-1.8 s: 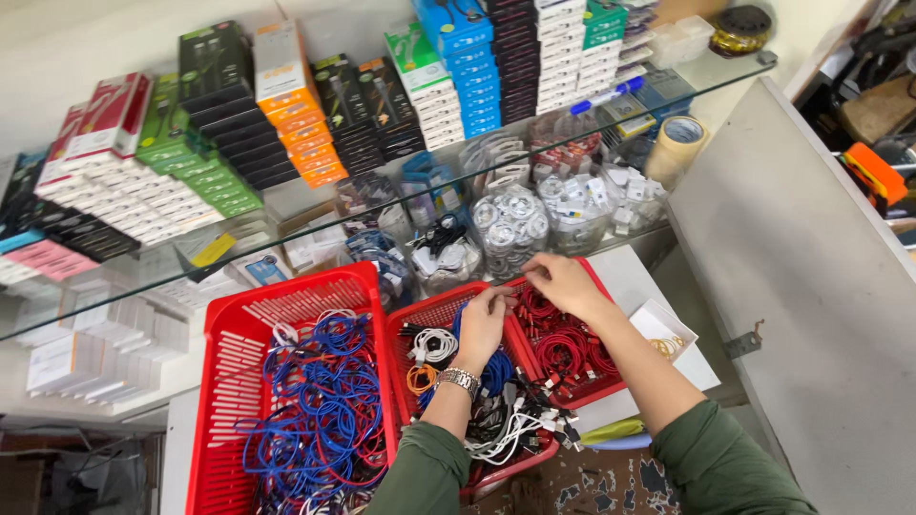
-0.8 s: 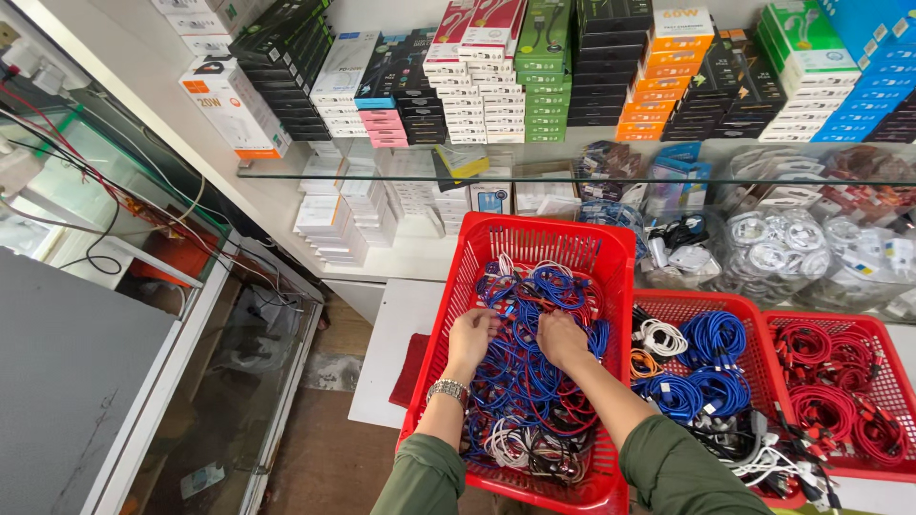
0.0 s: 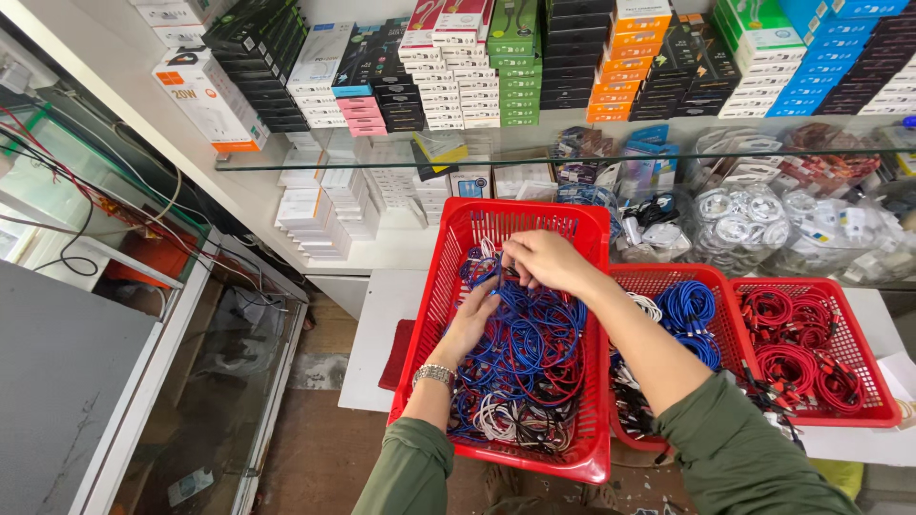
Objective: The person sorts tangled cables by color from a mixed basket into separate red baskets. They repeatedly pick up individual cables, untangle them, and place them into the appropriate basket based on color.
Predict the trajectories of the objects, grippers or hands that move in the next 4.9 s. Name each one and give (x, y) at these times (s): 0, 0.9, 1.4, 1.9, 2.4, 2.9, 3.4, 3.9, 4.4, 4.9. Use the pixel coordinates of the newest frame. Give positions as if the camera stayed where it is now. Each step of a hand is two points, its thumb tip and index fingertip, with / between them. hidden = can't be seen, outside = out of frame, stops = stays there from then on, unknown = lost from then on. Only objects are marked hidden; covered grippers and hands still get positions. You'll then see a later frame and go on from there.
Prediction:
blue braided cable: (507, 286) (518, 285) (488, 316) (528, 235) (529, 266) (522, 279) (555, 283) (555, 281) (537, 297) (536, 284)
left hand: (497, 299)/(497, 279) (505, 271)/(498, 240) (426, 288)/(426, 264) (507, 259)/(529, 260) (530, 265)/(525, 282) (468, 288)/(477, 289) (523, 289)/(517, 274) (509, 280)/(514, 267) (527, 281)/(538, 280) (426, 283)/(441, 280)
right hand: (509, 246)/(509, 267) (535, 296)/(519, 282) (559, 318)/(571, 303) (548, 222)/(534, 227) (546, 293)/(537, 273) (582, 267)/(575, 280) (603, 262)/(598, 264) (613, 272)/(607, 267) (621, 283)/(618, 247) (689, 281)/(685, 287)

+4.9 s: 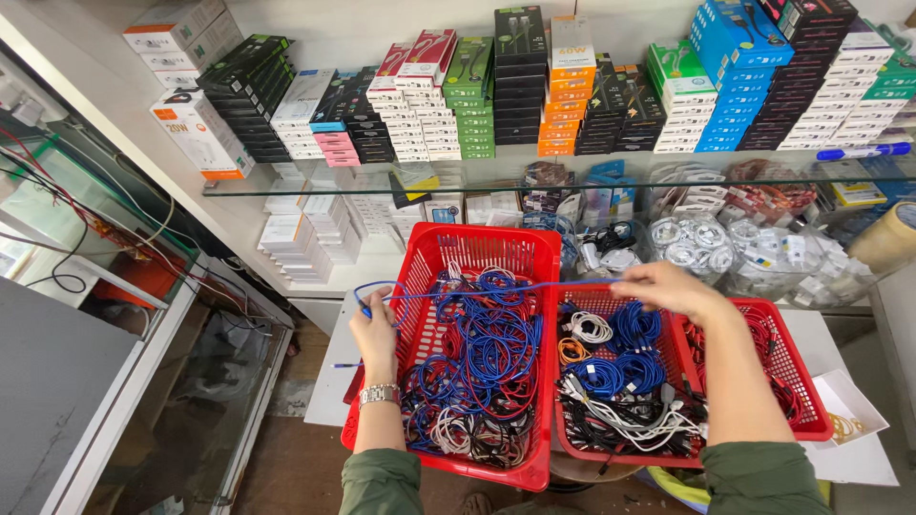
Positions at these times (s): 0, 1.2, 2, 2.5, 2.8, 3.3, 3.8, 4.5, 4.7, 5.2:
blue braided cable: (479, 292) (504, 288) (489, 301) (526, 306) (449, 287) (462, 300) (451, 295) (486, 321) (495, 318) (523, 284)
left hand: (379, 291)/(394, 289) (489, 297)/(498, 319) (470, 313)/(462, 312) (469, 322)/(473, 336) (413, 248)/(424, 249) (441, 311)/(430, 306) (431, 310)/(430, 327) (477, 321)/(473, 333) (492, 305)/(497, 329) (514, 273)/(526, 290)
right hand: (616, 288)/(616, 295) (527, 274)/(520, 277) (545, 285)/(543, 276) (586, 235)/(590, 233) (482, 347)/(487, 346) (556, 290)/(567, 290) (640, 299)/(645, 251) (512, 323)/(508, 320) (525, 319)/(519, 320) (571, 264)/(558, 277)

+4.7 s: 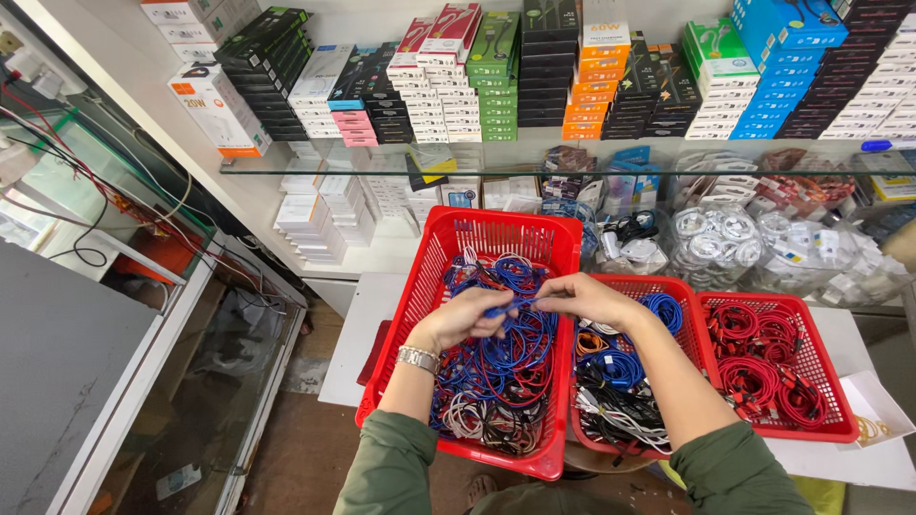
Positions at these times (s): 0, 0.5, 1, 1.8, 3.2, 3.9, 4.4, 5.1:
blue braided cable: (510, 305) (542, 271) (442, 242) (463, 256) (540, 305) (665, 335) (661, 335) (647, 314)
left hand: (508, 291)/(511, 316) (532, 259)/(544, 278) (391, 225)/(402, 229) (476, 242)/(476, 247) (527, 303)/(533, 302) (647, 339)/(635, 326) (646, 380)/(647, 352) (486, 293)/(487, 289)
right hand: (541, 307)/(534, 308) (591, 252)/(577, 266) (516, 274)/(509, 283) (489, 323)/(482, 316) (563, 302)/(545, 299) (674, 343)/(666, 336) (680, 360)/(676, 339) (522, 306)/(517, 298)

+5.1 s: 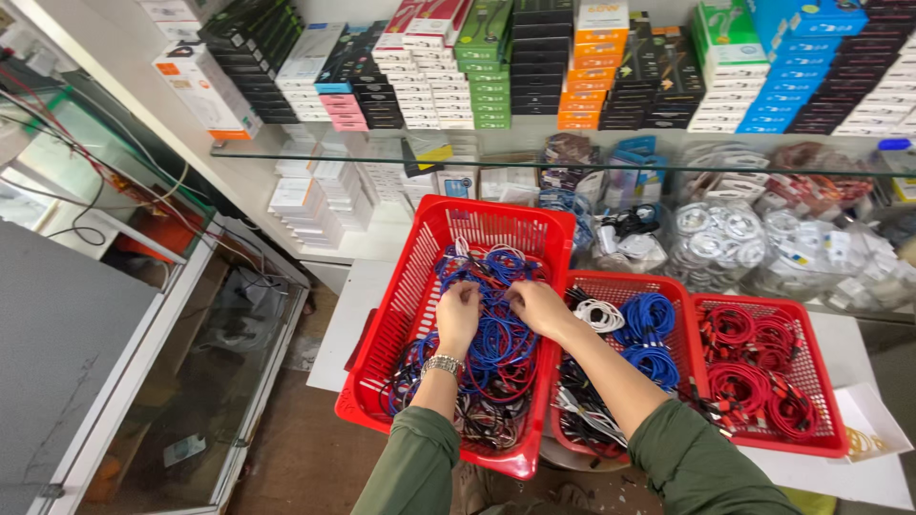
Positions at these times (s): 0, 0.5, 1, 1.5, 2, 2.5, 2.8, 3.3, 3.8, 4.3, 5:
red charging cable: hidden (437, 305) (457, 261) (549, 232) (530, 261) (492, 322) (492, 343) (490, 354) (477, 336) (533, 202) (484, 253)
left hand: (476, 289)/(478, 285) (425, 297)/(426, 292) (446, 267)/(452, 266) (451, 296)/(449, 306) (465, 274)/(470, 251) (443, 298)/(444, 291) (421, 308)/(411, 280) (481, 328)/(487, 321) (451, 321)/(451, 305) (426, 303)/(437, 310) (472, 316)/(470, 318)
right hand: (511, 304)/(507, 296) (449, 304)/(445, 299) (457, 285)/(469, 270) (568, 219)/(563, 225) (539, 249)/(539, 237) (555, 237)/(550, 229) (505, 340)/(517, 334) (508, 337)/(511, 339) (485, 323)/(491, 321) (562, 197)/(554, 202) (515, 212)/(513, 214)

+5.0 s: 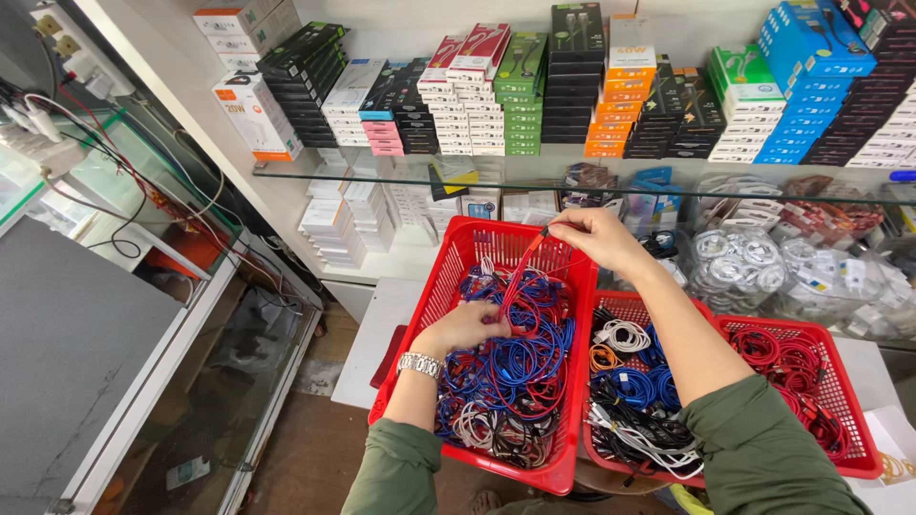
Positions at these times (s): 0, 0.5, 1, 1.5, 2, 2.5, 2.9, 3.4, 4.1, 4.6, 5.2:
red charging cable: (521, 269) (503, 246) (489, 291) (457, 294) (469, 274) (504, 295) (447, 261) (483, 273) (474, 275) (496, 286) (546, 282)
left hand: (506, 331)/(504, 333) (473, 265)/(485, 285) (462, 295)/(464, 321) (455, 233)/(465, 235) (447, 236)/(462, 239) (496, 283)/(497, 315) (450, 229)/(459, 231) (461, 248)/(469, 263) (463, 239)/(476, 250) (489, 269)/(498, 286) (558, 272)/(559, 283)
right hand: (555, 229)/(551, 232) (554, 214)/(548, 217) (510, 283)/(505, 285) (477, 322)/(464, 329) (507, 287)/(489, 297) (532, 270)/(531, 279) (484, 324)/(468, 337) (502, 302)/(492, 311) (495, 310)/(484, 311) (504, 288)/(507, 282) (564, 279)/(549, 278)

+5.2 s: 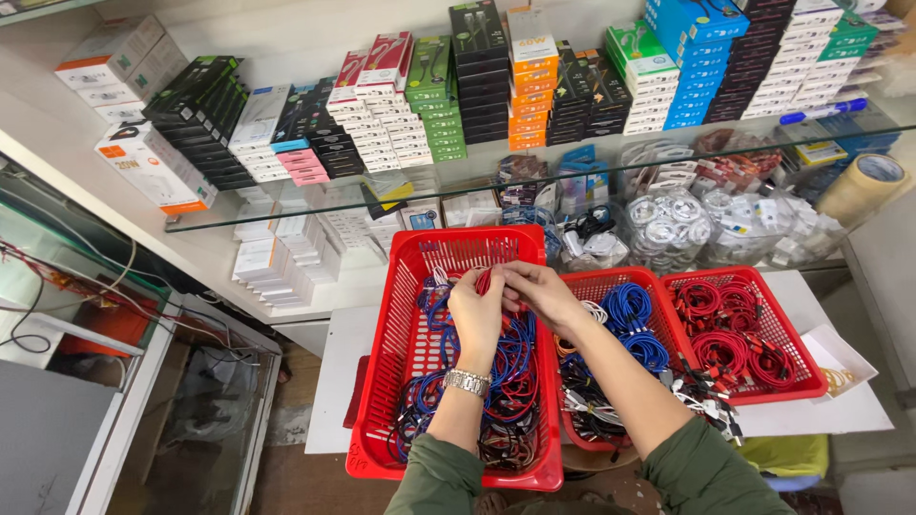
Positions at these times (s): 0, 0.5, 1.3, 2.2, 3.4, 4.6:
red charging cable: (488, 282) (512, 287) (507, 311) (702, 338) (715, 340) (715, 340)
blue braided cable: hidden hidden hidden hidden (504, 334) (446, 322)
left hand: (498, 268)/(502, 279) (504, 259)/(511, 270) (508, 305)/(513, 297) (717, 334)/(711, 318) (664, 288)/(663, 280) (456, 371)/(439, 358)
right hand: (505, 273)/(492, 275) (518, 280)/(518, 280) (517, 313)/(522, 310) (755, 338)/(752, 325) (668, 285)/(671, 279) (454, 298)/(460, 296)

